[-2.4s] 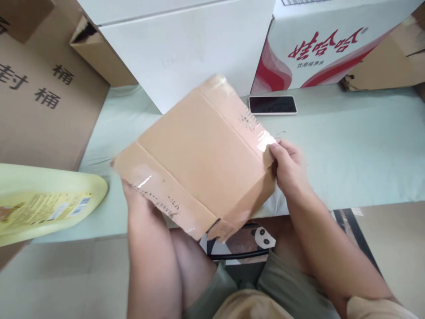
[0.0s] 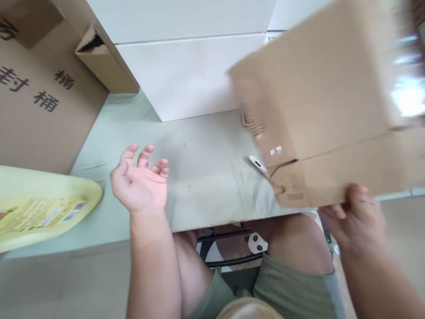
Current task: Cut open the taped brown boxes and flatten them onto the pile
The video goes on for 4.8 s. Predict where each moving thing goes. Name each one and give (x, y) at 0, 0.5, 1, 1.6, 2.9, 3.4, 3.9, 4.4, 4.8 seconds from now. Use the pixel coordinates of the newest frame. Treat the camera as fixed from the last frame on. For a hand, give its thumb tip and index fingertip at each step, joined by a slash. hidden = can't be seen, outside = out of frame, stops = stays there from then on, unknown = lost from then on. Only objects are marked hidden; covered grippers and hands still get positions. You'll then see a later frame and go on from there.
small brown cardboard box with black print: (329, 111) (409, 86) (372, 78) (350, 90) stops
taped brown cardboard box with zigzag seam: (103, 62) (103, 62) (103, 62) (103, 62) (103, 62) (105, 62) (118, 125) (224, 161) (226, 164)
left hand: (126, 159)/(134, 149) (165, 158)/(142, 151) (174, 155)/(156, 151) (178, 155)/(164, 151) (117, 148)/(121, 150) (101, 152)/(113, 151) (80, 163)/(77, 157) (187, 144)/(180, 135) (189, 144)/(191, 135)
right hand: (351, 182)/(349, 200) outside (366, 101)/(360, 93) (328, 112)/(331, 108) (100, 103)/(90, 92) (108, 70)/(110, 62) (148, 138)/(141, 107) (251, 168)/(276, 139) (255, 177)/(243, 168)

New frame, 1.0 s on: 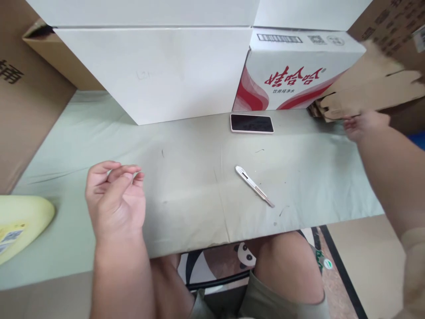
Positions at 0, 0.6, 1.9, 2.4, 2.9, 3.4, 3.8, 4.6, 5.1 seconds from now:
small brown cardboard box with black print: (369, 87) (344, 99) stops
taped brown cardboard box with zigzag seam: (60, 58) (60, 58) (60, 58) (63, 55) (60, 136) (199, 183) (202, 187) (169, 166) (165, 144)
left hand: (136, 175)/(113, 169) (143, 174)/(124, 170) (54, 168)/(65, 169) (31, 173)/(52, 171) outside (155, 160)/(149, 148) (159, 160)/(164, 148) unknown
right hand: (360, 110)/(354, 102) (320, 120)/(324, 116) (54, 104)/(40, 91) (68, 65)/(73, 56) (103, 154)/(94, 114) (232, 192)/(259, 164) (236, 204)/(221, 194) (236, 183)/(214, 174) (225, 217)/(212, 170)

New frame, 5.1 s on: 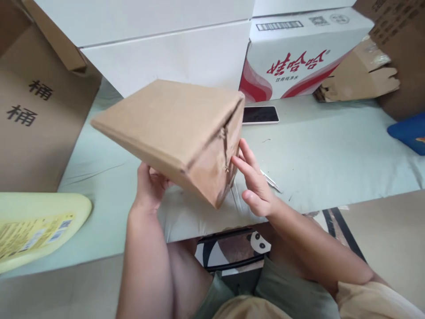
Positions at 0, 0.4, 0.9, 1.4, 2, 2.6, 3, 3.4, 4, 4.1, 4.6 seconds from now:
taped brown cardboard box with zigzag seam: (179, 137) (208, 152) (195, 159) (196, 158) (193, 159) (203, 158) (215, 150) (215, 153) (230, 156) stops
white utility knife: (270, 182) (270, 182) (270, 182) (270, 182) (252, 165) (281, 152) (326, 169) (292, 149) (286, 152) (286, 150) (283, 146)
right hand: (236, 198)/(221, 158) (240, 188)/(226, 166) (234, 187)/(223, 173) (243, 167)/(237, 158) (248, 164)/(248, 163) (259, 148)/(260, 150) (421, 146)/(337, 162) (304, 139)/(288, 152) (292, 135)/(286, 152) (294, 133)/(286, 151) (286, 139)/(287, 146)

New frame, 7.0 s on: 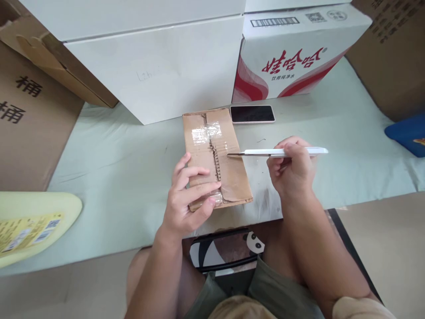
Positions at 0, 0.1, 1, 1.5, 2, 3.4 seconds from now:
taped brown cardboard box with zigzag seam: (216, 157) (217, 157) (216, 157) (216, 156) (206, 149) (212, 146)
white utility knife: (279, 152) (280, 149) (278, 150) (279, 150) (295, 178) (272, 209)
left hand: (210, 194)/(220, 187) (211, 193)/(220, 188) (211, 193)/(222, 186) (212, 194)/(221, 187) (222, 195)/(208, 172) (220, 192)/(215, 171)
right hand: (280, 144)/(283, 153) (282, 140)/(284, 151) (277, 147)/(279, 152) (281, 142)/(284, 151) (306, 169)/(274, 171) (248, 186)/(254, 201)

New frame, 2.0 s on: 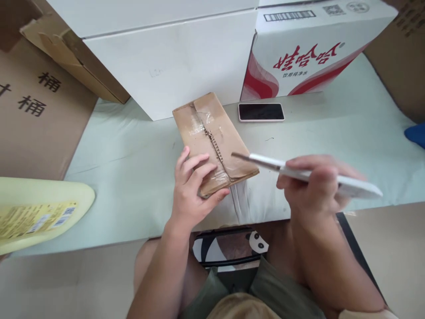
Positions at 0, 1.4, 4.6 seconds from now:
taped brown cardboard box with zigzag seam: (214, 144) (221, 142) (191, 141)
white utility knife: (307, 175) (283, 206) (328, 199)
left hand: (229, 191)/(215, 167) (227, 188)/(222, 167) (170, 167)/(150, 162)
right hand: (319, 166)/(284, 168) (257, 182)/(262, 197) (347, 194)/(299, 187)

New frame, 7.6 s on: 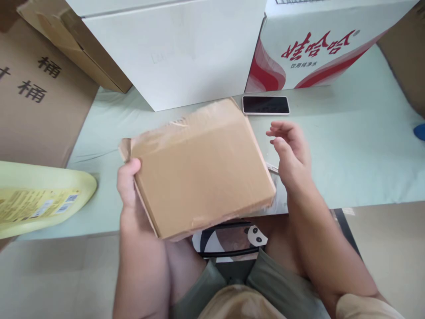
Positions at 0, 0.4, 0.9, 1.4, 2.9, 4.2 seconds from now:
taped brown cardboard box with zigzag seam: hidden (192, 149) (200, 150) (194, 145) (165, 157) (182, 175)
right hand: (272, 139)/(269, 127) (245, 157)/(249, 133) (251, 153)/(255, 136) (272, 139)/(274, 133) (243, 172)/(243, 178) (250, 150)/(253, 149)

